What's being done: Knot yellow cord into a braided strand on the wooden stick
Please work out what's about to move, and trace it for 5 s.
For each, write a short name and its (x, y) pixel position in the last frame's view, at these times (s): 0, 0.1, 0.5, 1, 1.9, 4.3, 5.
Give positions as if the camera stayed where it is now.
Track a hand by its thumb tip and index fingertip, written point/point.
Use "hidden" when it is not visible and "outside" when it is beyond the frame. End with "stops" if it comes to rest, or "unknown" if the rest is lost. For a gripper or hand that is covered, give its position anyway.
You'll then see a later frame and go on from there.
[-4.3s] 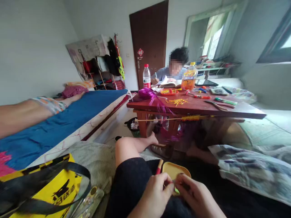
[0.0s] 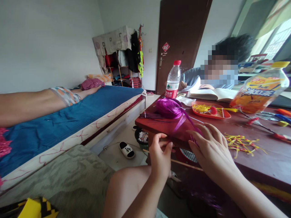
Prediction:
left hand: (171, 143)/(166, 137) (170, 142)/(167, 137) (171, 142)/(165, 137) (171, 141)/(167, 136) (169, 141)/(166, 136) outside outside
right hand: (191, 139)/(186, 132) (190, 139)/(185, 132) (189, 140)/(184, 133) (191, 137)/(186, 130) (191, 136)/(183, 130) outside outside

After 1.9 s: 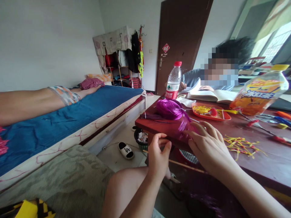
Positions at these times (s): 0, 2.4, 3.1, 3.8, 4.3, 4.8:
left hand: (169, 142)/(167, 137) outside outside outside (158, 123)/(159, 125) outside
right hand: (192, 138)/(184, 131) outside outside outside unknown

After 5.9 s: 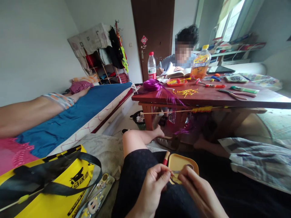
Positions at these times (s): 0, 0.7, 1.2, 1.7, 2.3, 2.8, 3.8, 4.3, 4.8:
left hand: (173, 171)/(173, 177) (175, 175)/(175, 181) (172, 170)/(171, 178) (170, 172)/(174, 179) (170, 171)/(171, 182) (171, 171)/(171, 183) (169, 169)/(171, 185) (166, 171)/(169, 165) (171, 175)/(172, 180)
right hand: (181, 180)/(182, 187) (173, 177)/(173, 186) (175, 178)/(175, 187) (180, 180)/(174, 178) (179, 180)/(174, 182) (179, 179)/(175, 184) (179, 177)/(178, 177) (179, 174)/(177, 177) (180, 179)/(178, 178)

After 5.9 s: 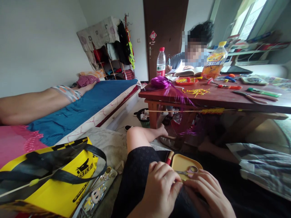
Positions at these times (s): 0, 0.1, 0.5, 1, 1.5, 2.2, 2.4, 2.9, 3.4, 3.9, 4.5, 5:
red lighter: (199, 185) (199, 185) (199, 185) (199, 185) (199, 185) (199, 185) (199, 185) (194, 180) (189, 176) (185, 172) (183, 173) (183, 174)
left hand: (183, 180)/(180, 186) (182, 179)/(179, 186) (179, 177)/(178, 186) (178, 176)/(178, 186) (179, 176)/(178, 186) (173, 165)/(170, 174) (171, 162)/(168, 173) (170, 164)/(169, 178) (170, 165)/(168, 180) (167, 165)/(169, 193) (169, 164)/(169, 190) (169, 165)/(169, 190)
right hand: (188, 185)/(184, 183) (188, 186)/(185, 183) (191, 189)/(190, 188) (191, 189)/(190, 187) (191, 188)/(189, 186) (205, 166)/(203, 166) (191, 177)/(191, 179) (185, 177)/(187, 176) (190, 177)/(187, 178) (186, 163)/(182, 181) (184, 172)/(177, 175) (184, 171)/(178, 180)

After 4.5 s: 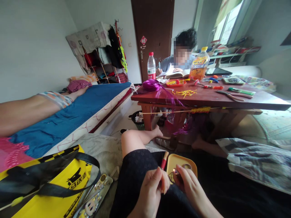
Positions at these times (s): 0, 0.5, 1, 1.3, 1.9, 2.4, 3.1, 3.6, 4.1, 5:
red lighter: (176, 174) (176, 175) (183, 166) (185, 173) (187, 186) stops
short yellow cord piece: (163, 191) (162, 191) hidden hidden hidden hidden (166, 180) (173, 183) (174, 182) (174, 180)
yellow cord piece with wire stem: hidden hidden hidden hidden hidden hidden (171, 180) (183, 173) (182, 172) (181, 171)
left hand: (161, 166)/(163, 193) (161, 167)/(163, 193) (159, 165)/(161, 191) (156, 161)/(159, 184) (157, 155)/(159, 175) (154, 153)/(157, 172) (157, 155)/(161, 175) (174, 174)/(172, 178) (173, 172)/(173, 179) (177, 174)/(175, 183)
right hand: (177, 173)/(171, 176) (177, 171)/(173, 182) (179, 165)/(177, 170) (187, 183)/(182, 180) (191, 92)/(193, 91) unknown

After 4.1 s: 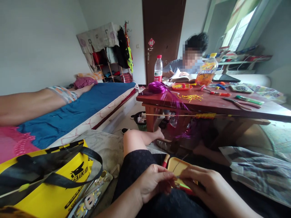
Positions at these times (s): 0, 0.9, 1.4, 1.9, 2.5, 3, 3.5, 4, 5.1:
left hand: (176, 173)/(175, 180) (180, 176)/(177, 185) (178, 175)/(179, 185) (182, 183)/(178, 184) (178, 185)/(175, 185) (174, 182)/(176, 180) (174, 186)/(177, 184) (175, 181)/(177, 180) (175, 172)/(181, 175)
right hand: (182, 179)/(181, 187) (183, 178)/(182, 178) (179, 176)/(179, 184) (179, 177)/(180, 186) (190, 186)/(186, 174) (192, 196)/(173, 182) (195, 205)/(175, 196) (187, 185)/(174, 184) (170, 153)/(173, 160)

